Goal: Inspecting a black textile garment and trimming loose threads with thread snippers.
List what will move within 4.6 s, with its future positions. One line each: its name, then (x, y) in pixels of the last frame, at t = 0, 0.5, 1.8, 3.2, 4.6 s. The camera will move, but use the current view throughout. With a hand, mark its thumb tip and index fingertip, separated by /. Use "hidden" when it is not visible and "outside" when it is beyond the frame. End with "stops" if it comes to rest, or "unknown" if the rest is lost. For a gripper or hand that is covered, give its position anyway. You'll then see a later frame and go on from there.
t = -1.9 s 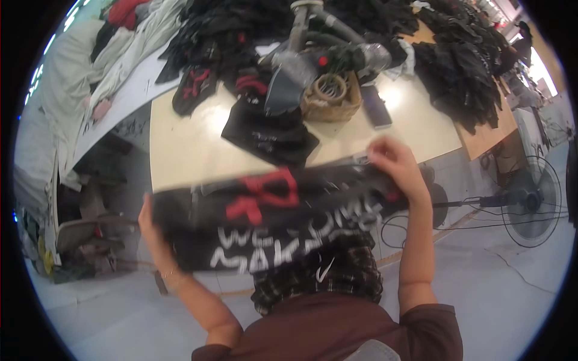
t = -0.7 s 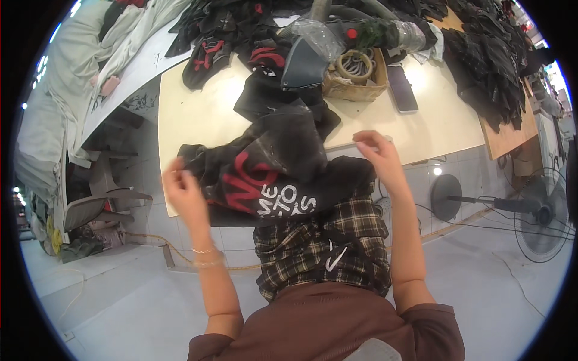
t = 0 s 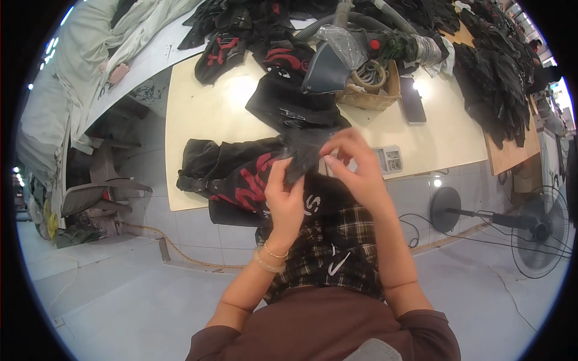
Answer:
black T-shirt with red and white print: (271, 179) (284, 180) (298, 175) (292, 166) (295, 168)
left hand: (304, 174)/(298, 161) (271, 172)/(270, 158) (313, 145)/(317, 124) (296, 113)/(297, 107) (303, 107)/(301, 105)
right hand: (322, 168)/(323, 160) (337, 159)/(337, 156) (354, 119)/(335, 121) (321, 116)/(317, 113) (319, 108)/(314, 101)

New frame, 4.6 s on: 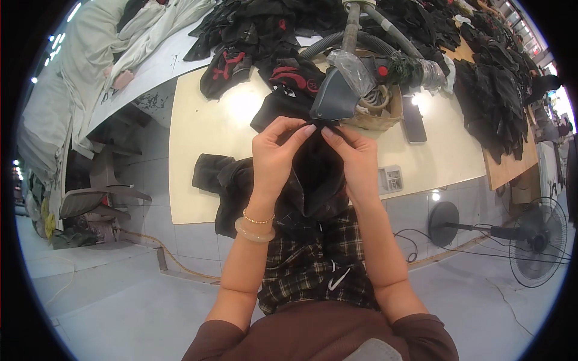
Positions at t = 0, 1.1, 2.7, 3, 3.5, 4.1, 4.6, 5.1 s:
left hand: (309, 129)/(307, 127) (314, 160)/(307, 144) (312, 131)/(305, 129) (314, 128)/(306, 127) (317, 129)/(307, 131) (322, 163)/(306, 140) (303, 156)/(294, 158) (302, 136)/(292, 133)
right hand: (325, 131)/(320, 124) (339, 150)/(343, 138) (324, 128)/(336, 134) (330, 129)/(341, 140) (331, 131)/(340, 144) (352, 157)/(360, 136) (352, 163)/(359, 159) (338, 143)/(350, 138)

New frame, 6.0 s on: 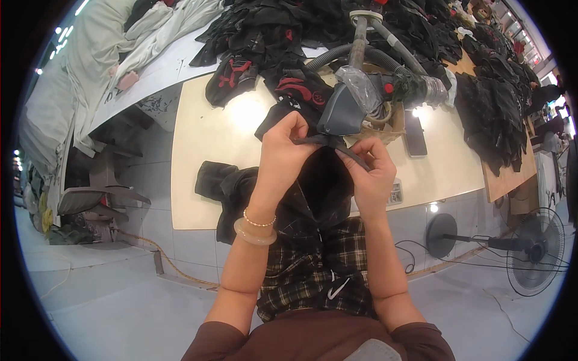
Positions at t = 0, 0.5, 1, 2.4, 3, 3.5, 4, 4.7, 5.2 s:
black T-shirt with red and white print: (303, 194) (305, 198) (316, 196) (309, 209) (308, 210) (320, 204) (287, 195) (303, 233) (312, 186)
left hand: (319, 140)/(299, 139) (311, 159)/(314, 149) (315, 148)/(312, 143) (356, 300)/(367, 276) (286, 204)/(285, 208) (238, 196)/(236, 192) (248, 219)/(231, 207) (195, 181)/(188, 163) (326, 244)/(330, 235)
right hand: (342, 151)/(353, 153) (348, 168)/(351, 157) (336, 151)/(341, 150) (403, 175)/(405, 165) (409, 175)/(403, 177) (420, 183)/(413, 179) (362, 205)/(360, 184) (432, 184)/(419, 182) (419, 189)/(409, 186)

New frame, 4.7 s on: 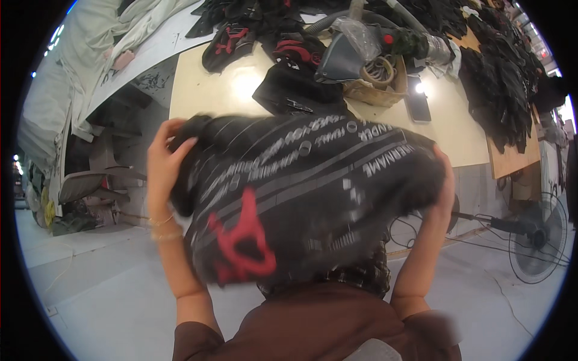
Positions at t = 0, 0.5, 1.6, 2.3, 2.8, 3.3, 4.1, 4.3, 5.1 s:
black T-shirt with red and white print: (303, 194) (312, 150) (303, 149) (283, 146) (285, 143) (296, 148) (289, 136) (285, 138) (288, 141)
left hand: (189, 144)/(182, 126) (327, 208)/(331, 200) (291, 158)/(285, 130) (323, 178)/(310, 137) (324, 164)/(322, 151) (299, 138)/(308, 136) (302, 143)/(313, 140) (297, 143)/(300, 129) (310, 159)/(303, 125)
right hand: (438, 147)/(424, 144) (423, 155)/(412, 152) (414, 152)/(417, 134) (322, 145)/(325, 129) (345, 136)/(344, 145) (370, 131)/(358, 132) (346, 134)/(348, 129) (331, 152)/(335, 144) (368, 111)/(361, 117)

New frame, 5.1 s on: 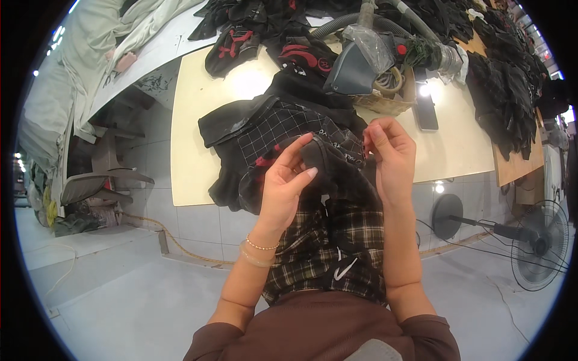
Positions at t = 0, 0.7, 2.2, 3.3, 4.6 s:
black T-shirt with red and white print: (294, 152) (299, 156) (302, 150) (290, 146) (310, 151)
left hand: (316, 172)/(309, 135) (293, 136)/(295, 129) (321, 125)/(325, 117) (329, 144)/(329, 132) (319, 131)/(322, 121)
right hand: (376, 124)/(369, 130) (353, 270)/(346, 264) (342, 152)/(345, 141) (380, 136)/(389, 133) (339, 132)/(341, 120)

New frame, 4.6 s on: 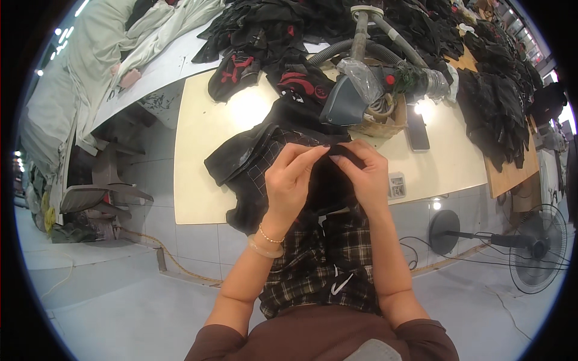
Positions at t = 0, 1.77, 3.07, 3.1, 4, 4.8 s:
left hand: (315, 157)/(318, 148) (315, 135)/(309, 132) (310, 133)/(299, 123) (311, 134)/(300, 123) (313, 133)/(301, 126) (320, 156)/(308, 136)
right hand: (334, 158)/(335, 147) (330, 139)/(330, 131) (344, 139)/(336, 134) (345, 140)/(338, 135) (349, 141)/(337, 137) (345, 159)/(343, 142)

